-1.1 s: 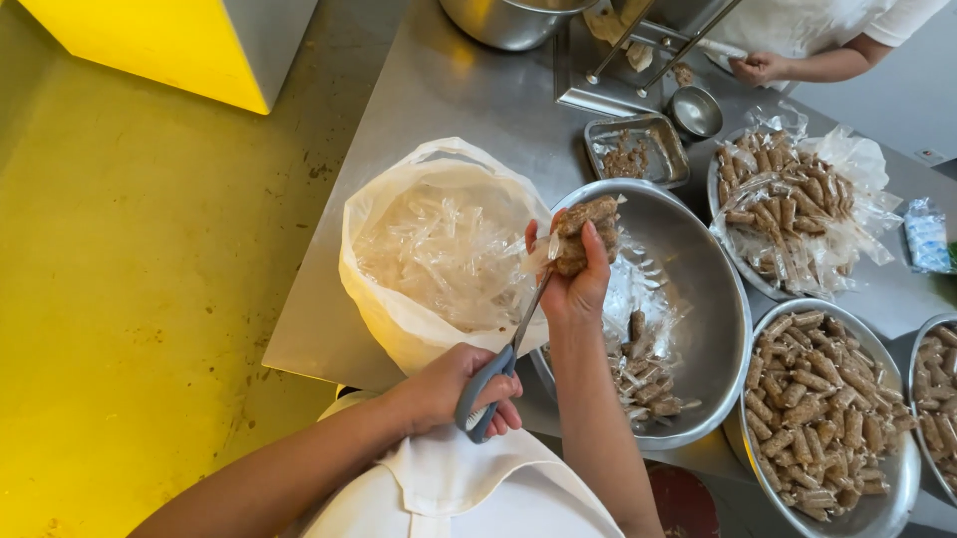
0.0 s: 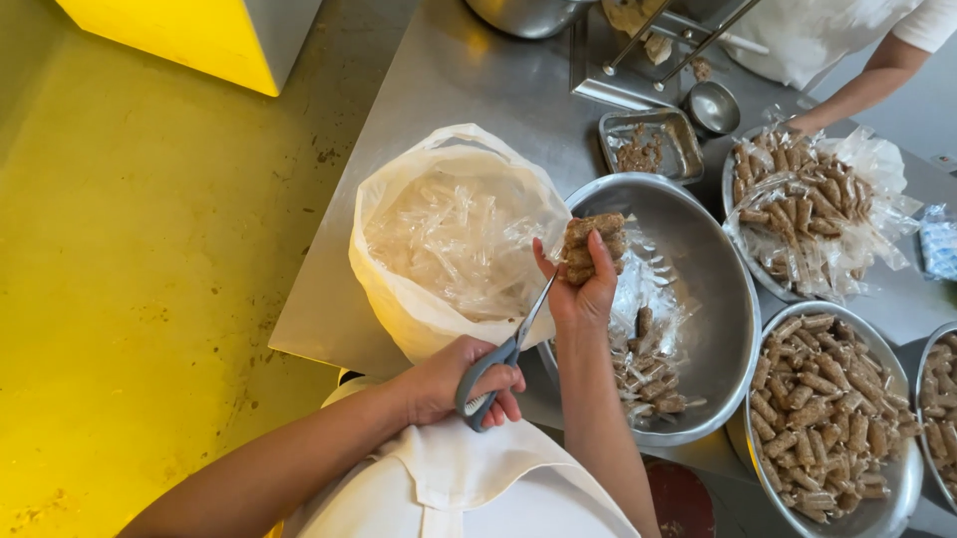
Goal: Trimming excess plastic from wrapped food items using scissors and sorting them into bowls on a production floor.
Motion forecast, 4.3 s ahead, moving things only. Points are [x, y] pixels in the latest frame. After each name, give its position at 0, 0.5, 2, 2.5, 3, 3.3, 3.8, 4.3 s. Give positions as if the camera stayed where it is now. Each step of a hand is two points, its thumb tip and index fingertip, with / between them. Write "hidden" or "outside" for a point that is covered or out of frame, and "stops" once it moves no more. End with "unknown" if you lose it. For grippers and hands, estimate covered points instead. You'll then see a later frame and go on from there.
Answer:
grey-handled scissors: [510, 347] [510, 338] [471, 330] [511, 327] [550, 325] [572, 323] [393, 209] [474, 181]
bunch of brown wrapped rolls: [591, 247] [583, 251] [562, 268] [805, 402] hidden hidden hidden hidden
left hand: [521, 373]/[519, 388] [524, 368]/[524, 382] [479, 349]/[481, 367] unknown
right hand: [592, 234]/[591, 229] [574, 241]/[580, 232] [546, 269]/[558, 261] [848, 395]/[835, 402] [789, 403]/[843, 408] [695, 311]/[727, 295] [520, 141]/[528, 136] [481, 341]/[478, 326]

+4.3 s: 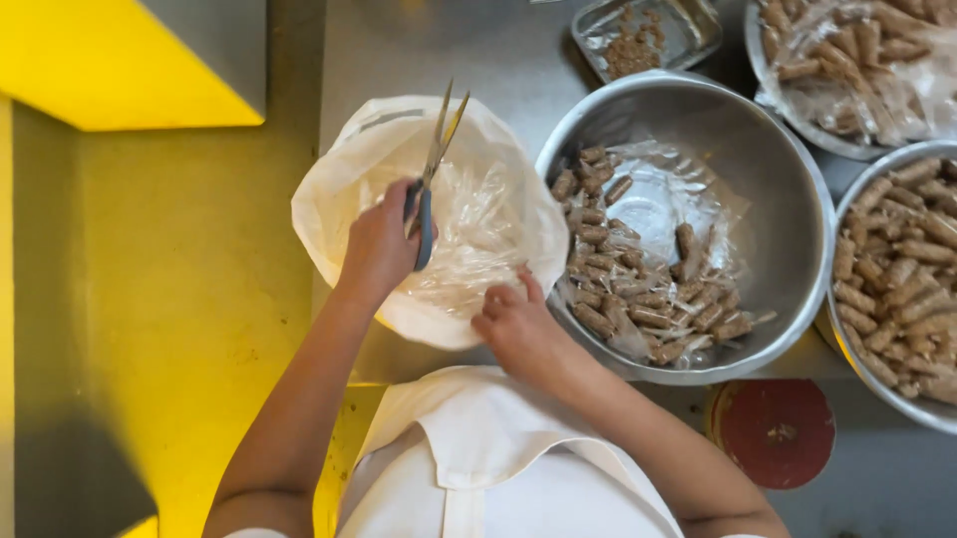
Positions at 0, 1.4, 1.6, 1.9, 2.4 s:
grey-handled scissors: [426, 182] hidden [507, 238] [501, 275] [500, 286]
white plastic bag of trimmings: [434, 224] [460, 188] stops
small handful of rolls with untrimmed plastic: hidden hidden hidden [816, 187] [718, 306]
right hand: [488, 345]/[480, 331] [656, 227]/[668, 222] [656, 226]/[660, 221] [803, 208]/[792, 184] [738, 329]/[715, 313]

